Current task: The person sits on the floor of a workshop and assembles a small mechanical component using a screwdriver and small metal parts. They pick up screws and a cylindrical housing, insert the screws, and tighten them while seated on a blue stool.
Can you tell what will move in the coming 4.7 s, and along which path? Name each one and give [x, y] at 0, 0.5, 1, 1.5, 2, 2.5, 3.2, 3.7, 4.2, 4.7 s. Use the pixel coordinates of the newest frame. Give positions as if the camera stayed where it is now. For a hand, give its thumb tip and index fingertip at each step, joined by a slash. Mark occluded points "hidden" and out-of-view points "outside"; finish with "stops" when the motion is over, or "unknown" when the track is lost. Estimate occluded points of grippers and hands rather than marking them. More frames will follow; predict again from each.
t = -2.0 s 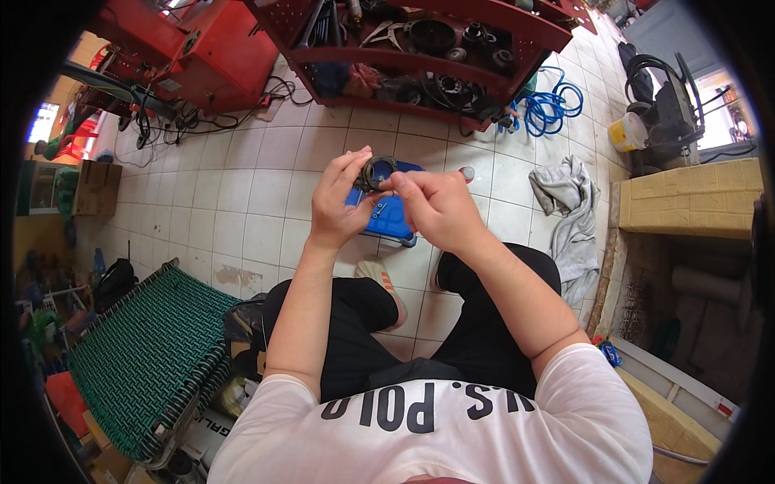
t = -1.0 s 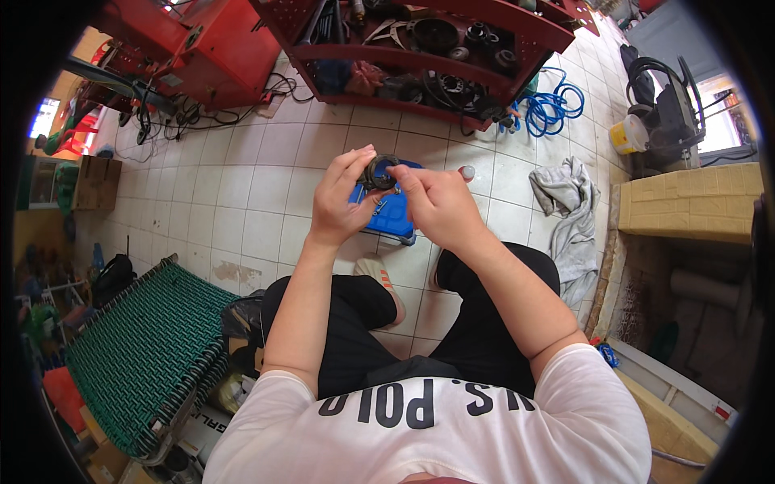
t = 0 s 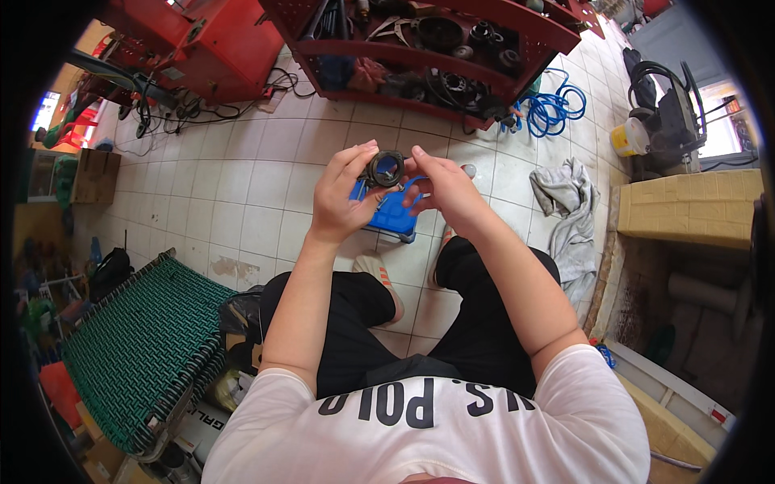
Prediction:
cylindrical metal housing with dark ring end: [385, 169] [400, 180] [398, 181] [399, 178] [407, 182] [395, 168] [393, 173] [399, 179] [386, 176] [383, 173]
left hand: [389, 183]/[376, 150] [407, 201]/[394, 159] [406, 201]/[393, 159] [398, 198]/[395, 157] [399, 201]/[405, 164] [394, 188]/[391, 147] [394, 177]/[388, 157] [395, 183]/[389, 163] [387, 174]/[382, 166] [384, 171]/[377, 163]
right hand: [418, 147]/[398, 171] [420, 144]/[403, 183] [416, 151]/[408, 187] [407, 182]/[402, 187] [408, 190]/[409, 191] [405, 184]/[399, 174] [405, 201]/[397, 173] [410, 206]/[401, 175] [410, 186]/[412, 172] [408, 180]/[413, 179]

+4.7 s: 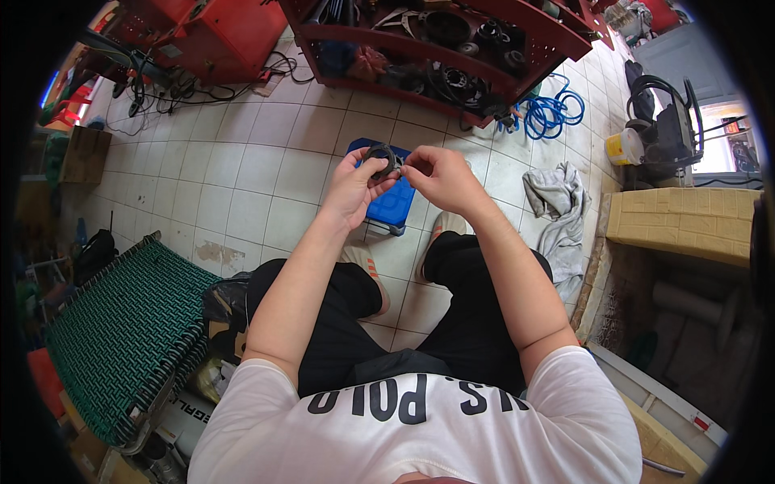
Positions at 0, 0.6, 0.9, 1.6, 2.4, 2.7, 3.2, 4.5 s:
left hand: [383, 160]/[376, 151] [384, 159]/[374, 149] [385, 160]/[373, 149] [381, 158]/[368, 146] [379, 157]/[367, 145] [381, 158]/[367, 145] [386, 162]/[370, 148] [379, 155]/[364, 140]
right hand: [407, 171]/[412, 170] [405, 162]/[404, 180] [405, 161]/[407, 179] [399, 156]/[404, 166] [398, 154]/[406, 160] stops

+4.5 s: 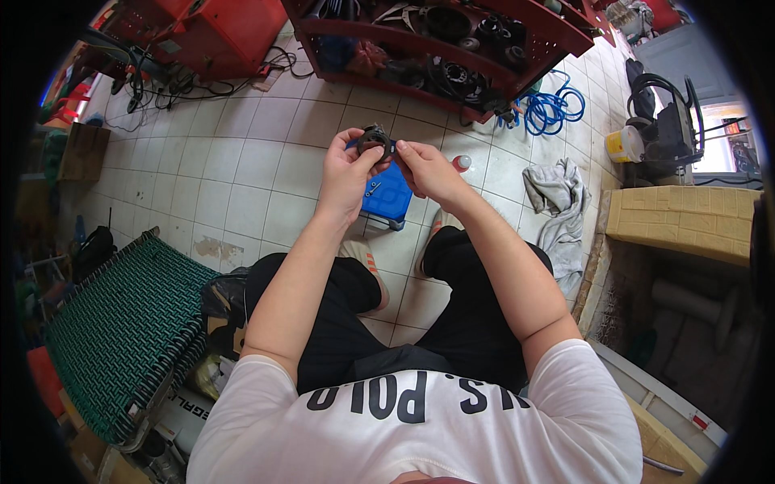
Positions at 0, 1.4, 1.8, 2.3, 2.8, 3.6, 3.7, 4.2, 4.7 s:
left hand: [379, 149]/[364, 133] [393, 159]/[378, 132] [394, 161]/[380, 134] [384, 150]/[365, 126] [374, 151]/[367, 141] [366, 148]/[370, 146] [365, 145]/[369, 146] [370, 151]/[372, 143] [370, 147]/[365, 133]
right hand: [400, 142]/[402, 169] [406, 137]/[408, 164] [403, 139]/[404, 165] [401, 139]/[405, 169] [394, 147]/[396, 173] [395, 165]/[394, 145] [394, 168]/[392, 144] [392, 160]/[399, 154] [394, 156]/[404, 152]

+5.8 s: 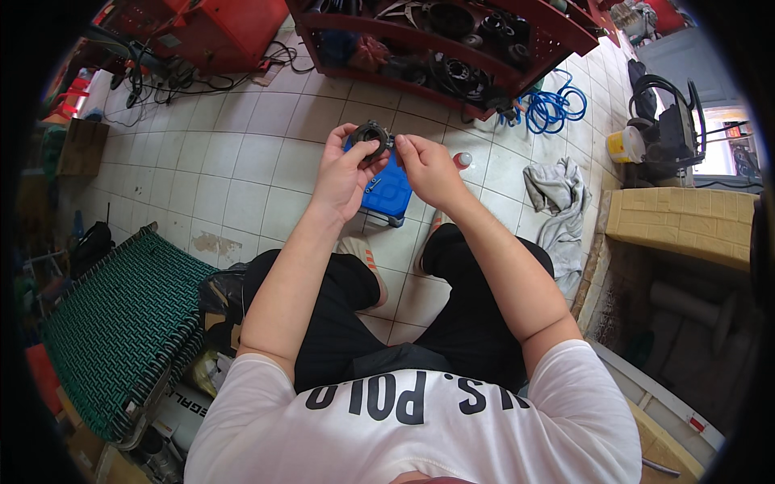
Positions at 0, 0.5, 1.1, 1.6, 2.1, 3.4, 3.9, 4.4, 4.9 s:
right hand: [395, 145]/[401, 157] [394, 145]/[399, 147] [394, 147]/[402, 141] [397, 145]/[402, 143] [397, 144]/[402, 145] [399, 140]/[403, 147] [395, 145]/[401, 149] [396, 152]/[401, 141] [398, 151]/[403, 141]

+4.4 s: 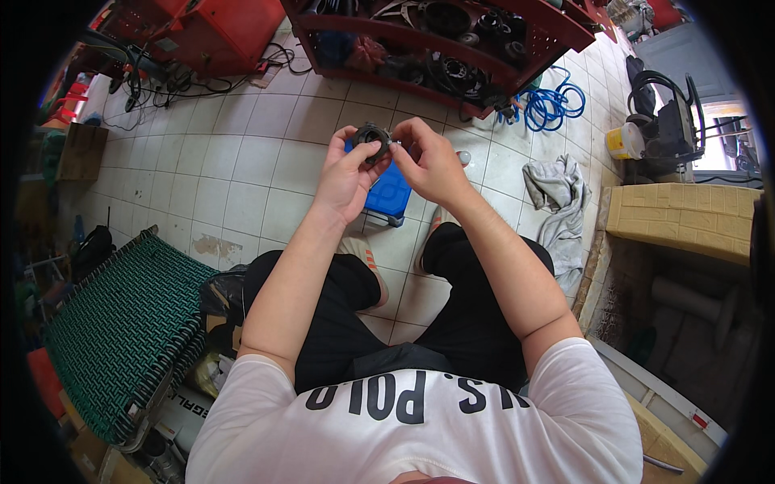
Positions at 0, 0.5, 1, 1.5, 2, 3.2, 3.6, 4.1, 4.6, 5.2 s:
cylindrical metal housing with dark ring end: [372, 144] [376, 144] [372, 147] [370, 149] [369, 147] [370, 145] [371, 143] [395, 185] [414, 164] [424, 147]
left hand: [374, 145]/[357, 130] [377, 146]/[359, 130] [372, 145]/[365, 135] [373, 147]/[359, 137] [375, 146]/[357, 131] [375, 145]/[359, 133] [375, 145]/[362, 129] [398, 198]/[404, 178] [369, 194]/[362, 182] [364, 191]/[363, 183]
right hand: [394, 151]/[399, 140] [396, 150]/[401, 141] [392, 156]/[397, 143] [391, 154]/[397, 146] [393, 152]/[397, 149] [394, 142]/[399, 152] [396, 136]/[390, 160] [393, 152]/[387, 165] [406, 141]/[411, 154] [408, 128]/[411, 139]

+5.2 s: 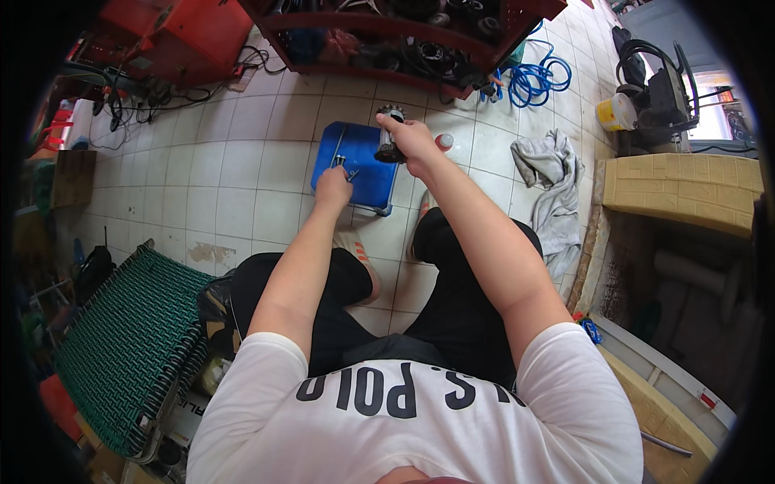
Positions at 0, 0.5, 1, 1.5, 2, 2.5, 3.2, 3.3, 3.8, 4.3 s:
cylindrical metal housing with dark ring end: [390, 137] [375, 154] [360, 152] [359, 151] [358, 161] stops
long silver bolt: [340, 161] [340, 161] [340, 161] [340, 161] [340, 161] [344, 164] [354, 110] [352, 116] [349, 124] [347, 124]
small metal nut: hidden hidden hidden hidden [308, 109] [299, 98] [334, 117] [333, 122] [338, 126] [340, 122]
left hand: [346, 185]/[344, 176] [337, 135]/[341, 130] [305, 112]/[311, 109] [303, 111]/[309, 109] [300, 109]/[306, 107] [288, 101]/[301, 98] [320, 120]/[332, 110] [320, 124]/[331, 114] [327, 123]/[334, 122] [331, 122]/[337, 113]
right hand: [379, 117]/[385, 128] [372, 162]/[393, 145] [368, 161]/[381, 132] [361, 156]/[383, 132] [354, 172]/[351, 162] [348, 182]/[354, 181] [355, 119]/[358, 107] [353, 126]/[355, 115] [352, 133]/[354, 120] [352, 129]/[359, 127]

